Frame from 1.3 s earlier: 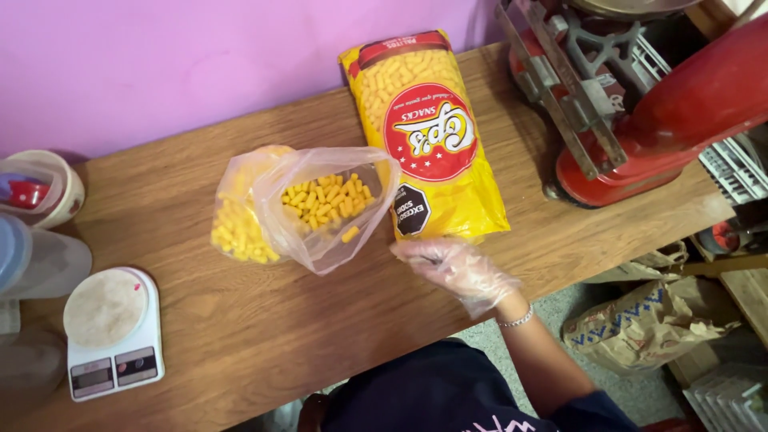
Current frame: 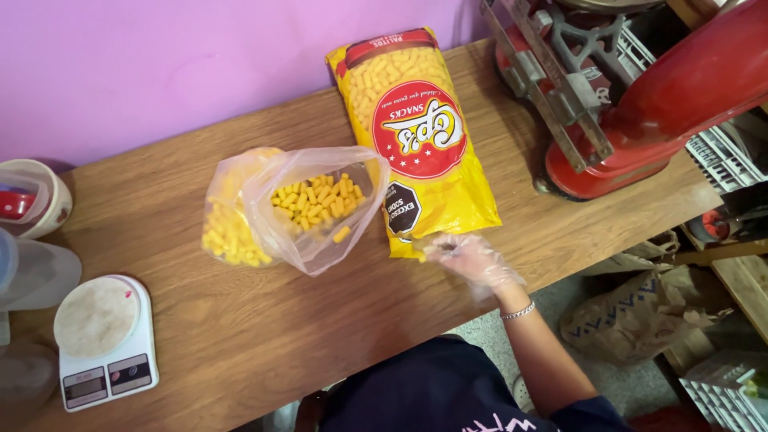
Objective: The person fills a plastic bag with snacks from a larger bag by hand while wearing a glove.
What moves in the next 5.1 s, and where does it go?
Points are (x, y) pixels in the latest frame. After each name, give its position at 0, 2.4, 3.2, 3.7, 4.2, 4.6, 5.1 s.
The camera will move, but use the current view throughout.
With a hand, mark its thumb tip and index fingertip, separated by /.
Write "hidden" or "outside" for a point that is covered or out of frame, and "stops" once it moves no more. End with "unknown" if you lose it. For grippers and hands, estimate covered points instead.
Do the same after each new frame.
open clear plastic bag with snacks: (317, 206) (317, 206) (317, 206) (317, 206) (317, 206) (317, 206) (261, 184)
left hand: (332, 398)/(333, 396) (335, 418)/(334, 423) (337, 390)/(336, 396) unknown
right hand: (425, 259)/(426, 245) (401, 262)/(390, 236) (420, 255)/(403, 228) (441, 273)/(425, 264) (413, 232)/(411, 193) (453, 254)/(443, 233) (457, 254)/(448, 233)

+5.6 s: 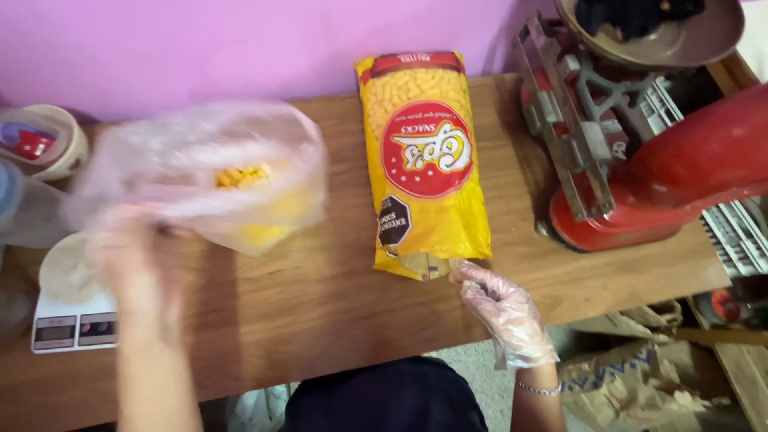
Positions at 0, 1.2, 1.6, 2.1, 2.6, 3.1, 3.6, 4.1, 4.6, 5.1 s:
open clear plastic bag with snacks: (216, 176) (276, 231) (243, 205) (237, 201) (290, 211) (256, 255) (278, 234) (301, 216) (312, 203) (296, 189)
left hand: (161, 214)/(166, 220) (309, 228)/(306, 217) (277, 183)/(245, 133) (246, 169)/(200, 129) (334, 216)/(305, 177) (324, 254)/(305, 227) (346, 251)/(339, 231) (296, 202)/(299, 194) (301, 240)/(296, 226) (301, 215)/(300, 152)
right hand: (465, 294)/(460, 269) (452, 306)/(445, 277) (453, 310)/(447, 285) (445, 310)/(439, 285) (453, 313)/(448, 286) (435, 308)/(428, 284) (432, 356)/(399, 328) (306, 239)/(303, 218) (333, 210)/(333, 187) (334, 210)/(332, 196)

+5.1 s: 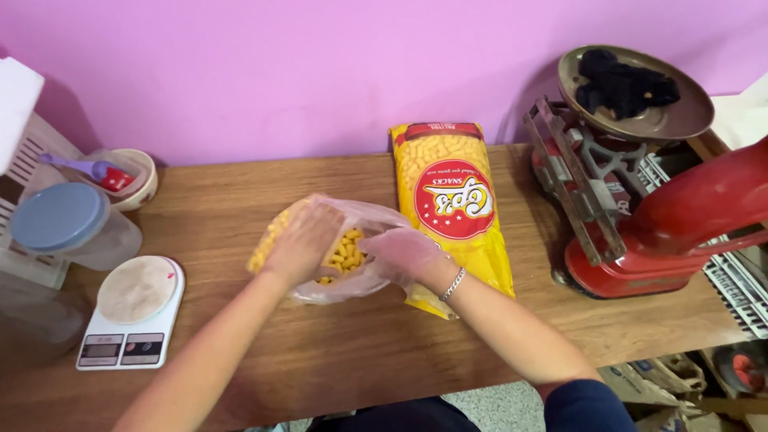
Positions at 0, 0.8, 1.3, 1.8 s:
open clear plastic bag with snacks: (346, 250) (363, 245) (375, 249) (368, 254)
left hand: (336, 273)/(344, 215) (349, 225)/(352, 209) (386, 302)/(384, 267) outside/(444, 413)
right hand: (370, 270)/(368, 257) (375, 286)/(376, 280) (575, 352)/(562, 346) (620, 355)/(613, 350)

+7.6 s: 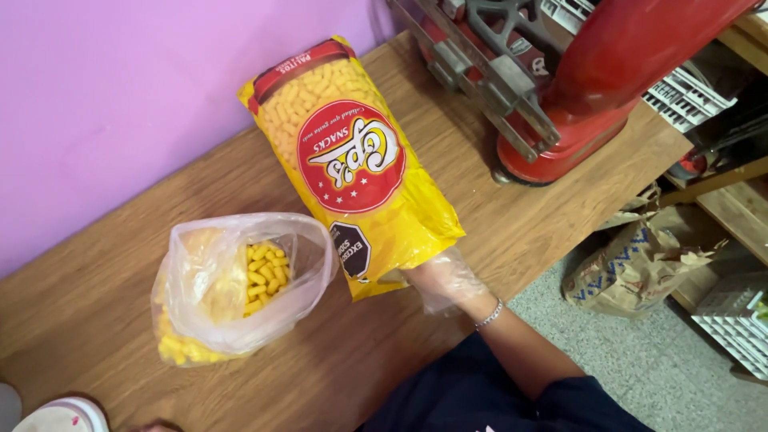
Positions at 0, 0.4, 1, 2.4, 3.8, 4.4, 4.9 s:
yellow puffed snack stick: hidden (403, 298) (242, 265) hidden hidden hidden hidden
yellow puffed snack stick: hidden hidden hidden (127, 340) (85, 372) stops
right hand: (440, 294)/(398, 265) (406, 294)/(400, 287) (271, 273)/(249, 233) (264, 284)/(224, 250) (368, 267)/(374, 237) (291, 275)/(254, 286) (282, 289)/(266, 276)

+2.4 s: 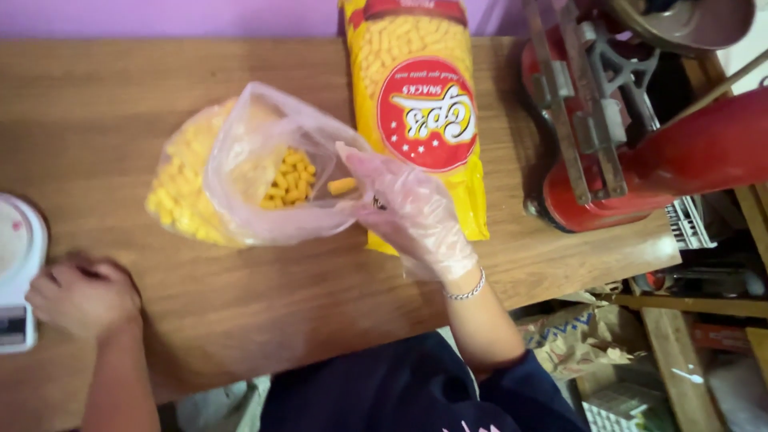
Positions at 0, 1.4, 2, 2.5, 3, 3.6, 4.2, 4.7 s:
yellow puffed snack stick: (342, 186) (295, 195) (295, 195) (295, 195) hidden hidden hidden hidden
right hand: (349, 202)/(345, 151) (409, 236)/(425, 213) (365, 207)/(336, 199) (364, 216)/(358, 196) (431, 264)/(380, 228) (379, 297)/(369, 276) (389, 284)/(368, 284) (420, 274)/(404, 244)

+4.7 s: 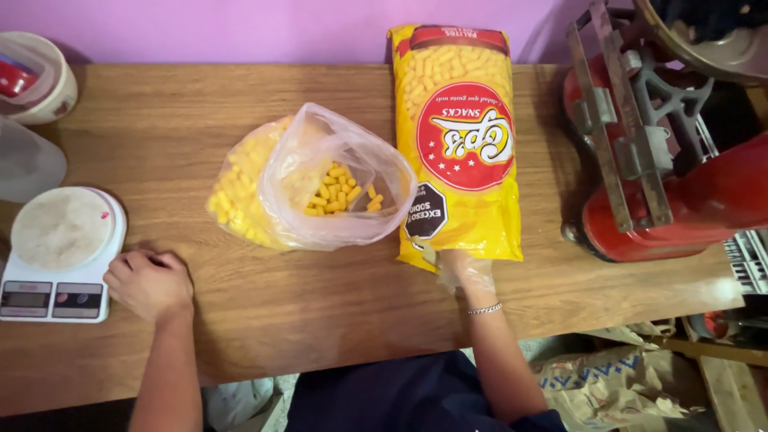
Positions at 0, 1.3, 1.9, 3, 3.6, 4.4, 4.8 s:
right hand: (454, 289)/(440, 258) (460, 282)/(443, 268) (407, 285)/(400, 259) (434, 284)/(412, 236) (399, 261)/(389, 252) (432, 216)/(432, 203) (429, 274)/(416, 227)

